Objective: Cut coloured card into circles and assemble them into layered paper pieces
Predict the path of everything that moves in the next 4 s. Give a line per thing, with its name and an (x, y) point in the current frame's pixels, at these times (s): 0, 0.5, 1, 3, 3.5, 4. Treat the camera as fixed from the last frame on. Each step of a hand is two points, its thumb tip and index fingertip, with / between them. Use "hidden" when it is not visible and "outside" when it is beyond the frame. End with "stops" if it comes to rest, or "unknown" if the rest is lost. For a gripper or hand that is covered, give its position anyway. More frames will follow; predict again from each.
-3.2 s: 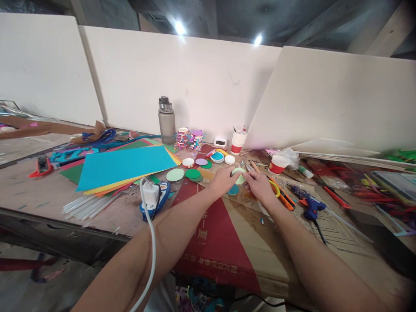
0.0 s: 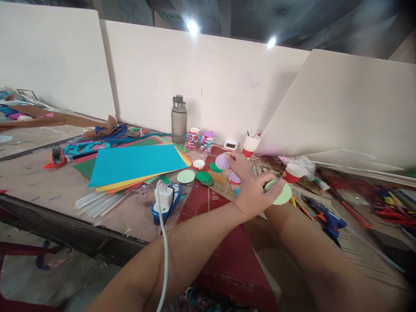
light green card circle: (280, 192) (291, 213) (292, 212) (290, 219) stops
dark green card circle: (203, 176) (204, 176) (205, 178) (213, 174) stops
left hand: (287, 182)/(274, 193) (307, 212)/(288, 213) (308, 213)/(291, 212) (309, 225)/(290, 222) (308, 225)/(289, 222) (305, 226)/(287, 222)

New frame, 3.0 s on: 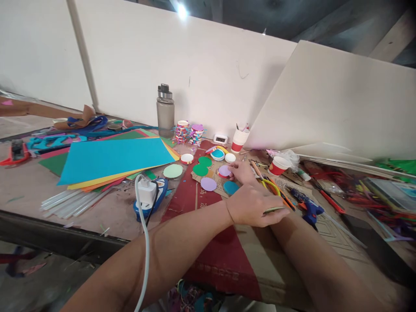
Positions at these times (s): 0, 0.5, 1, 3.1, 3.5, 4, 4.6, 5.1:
light green card circle: (274, 210) (273, 210) (273, 211) hidden (236, 177) (239, 177) (240, 178) (242, 179)
purple circle with green back: hidden (223, 172) (221, 171) (250, 164) (258, 158) (251, 165) stops

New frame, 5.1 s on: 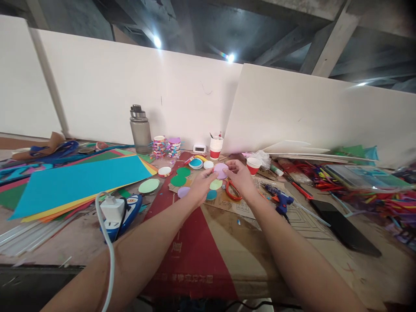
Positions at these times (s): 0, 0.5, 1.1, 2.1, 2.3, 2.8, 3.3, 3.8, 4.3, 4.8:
light green card circle: (216, 184) (216, 184) (211, 179) (212, 179) (214, 181) (211, 179) (207, 176) hidden hidden hidden
purple circle with green back: (221, 171) (222, 169) (215, 164) (221, 167) (220, 172) (219, 167) (214, 164) (217, 169) stops
left hand: (222, 172)/(223, 169) (224, 171)/(224, 170) (216, 169)/(212, 167) (212, 160)/(217, 167) (214, 160)/(223, 169) (224, 177)/(222, 164) (213, 157)/(214, 162) (220, 165)/(219, 170) stops
right hand: (222, 169)/(225, 168) (227, 165)/(230, 167) (220, 172)/(218, 174) (220, 169)/(222, 168) (221, 167)/(221, 170) (228, 158)/(219, 166) (218, 165)/(220, 166) (216, 168)/(213, 164) stops

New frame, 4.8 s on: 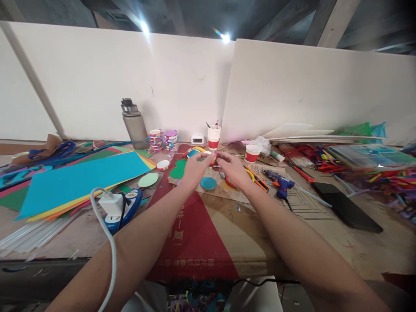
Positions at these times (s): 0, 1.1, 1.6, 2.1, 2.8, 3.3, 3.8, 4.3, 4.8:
purple circle with green back: (214, 159) (209, 161) (214, 167) (214, 166) (214, 163) (220, 154) (214, 161) (213, 157) (210, 155)
left hand: (215, 154)/(213, 159) (211, 156)/(216, 152) (215, 163)/(217, 163) (215, 164)/(216, 165) (216, 163)/(217, 163) (211, 164)/(213, 158) unknown
right hand: (215, 160)/(210, 157) (214, 164)/(211, 161) (213, 170)/(211, 170) (211, 170)/(209, 170) (217, 165)/(214, 167) (227, 153)/(223, 158) (220, 161)/(219, 163) (218, 158)/(218, 161) (219, 150)/(220, 156)

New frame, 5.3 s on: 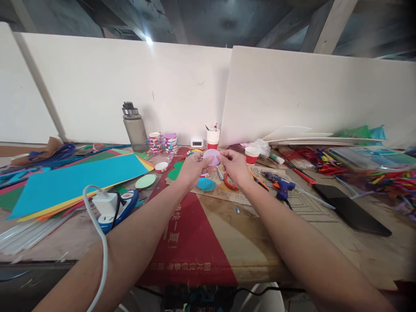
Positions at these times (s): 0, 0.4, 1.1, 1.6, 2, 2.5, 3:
purple circle with green back: (212, 158) (212, 157) (213, 158) (213, 158) (207, 153) (196, 149) (199, 150)
red-handled scissors: (229, 180) (229, 180) (229, 180) (229, 180) (229, 180) (230, 177) (225, 150)
left hand: (217, 158)/(213, 156) (215, 155)/(214, 157) (216, 156)/(216, 157) (217, 155)/(216, 156) (210, 152)/(208, 153) (198, 148)/(196, 149) (203, 147)/(201, 149)
right hand: (217, 155)/(218, 157) (220, 147)/(221, 157) (216, 153)/(218, 160) (216, 153)/(218, 157) (226, 147)/(222, 154) (233, 179)/(232, 169) (223, 160)/(223, 143)

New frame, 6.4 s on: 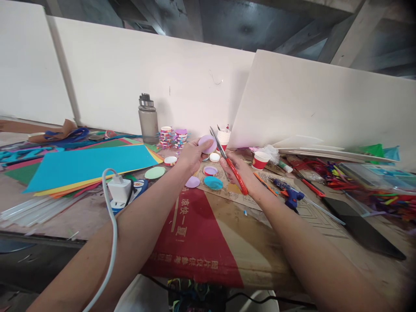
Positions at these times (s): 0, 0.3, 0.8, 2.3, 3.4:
purple circle with green back: (207, 144) (207, 144) (209, 146) (209, 150) (214, 158)
red-handled scissors: (228, 160) (228, 161) hidden (230, 161) (237, 153)
left hand: (217, 140)/(211, 141) (217, 141)/(212, 141) (218, 143)/(214, 143) (220, 150)/(216, 150) (225, 161)/(222, 159)

